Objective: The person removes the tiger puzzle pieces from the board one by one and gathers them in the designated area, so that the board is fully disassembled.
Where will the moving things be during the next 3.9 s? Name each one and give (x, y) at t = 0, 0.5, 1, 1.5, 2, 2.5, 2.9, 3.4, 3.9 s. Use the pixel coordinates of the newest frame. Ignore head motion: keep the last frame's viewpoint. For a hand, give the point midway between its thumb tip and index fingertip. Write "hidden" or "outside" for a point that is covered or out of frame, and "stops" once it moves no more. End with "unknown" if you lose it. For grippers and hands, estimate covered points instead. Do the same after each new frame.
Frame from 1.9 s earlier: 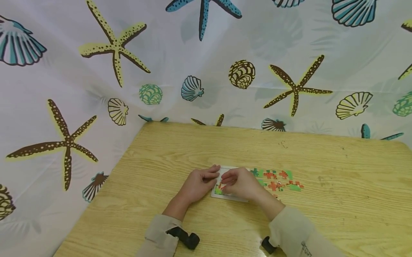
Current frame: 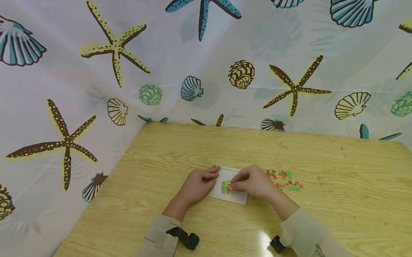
green and orange puzzle piece: (227, 187) (236, 186) (241, 187) (248, 187) (255, 188) (258, 188) (263, 188) (271, 192) (279, 195)
right hand: (218, 179) (226, 179) (232, 179) (237, 179) (243, 178) (247, 179) (250, 180) (258, 183) (264, 185)

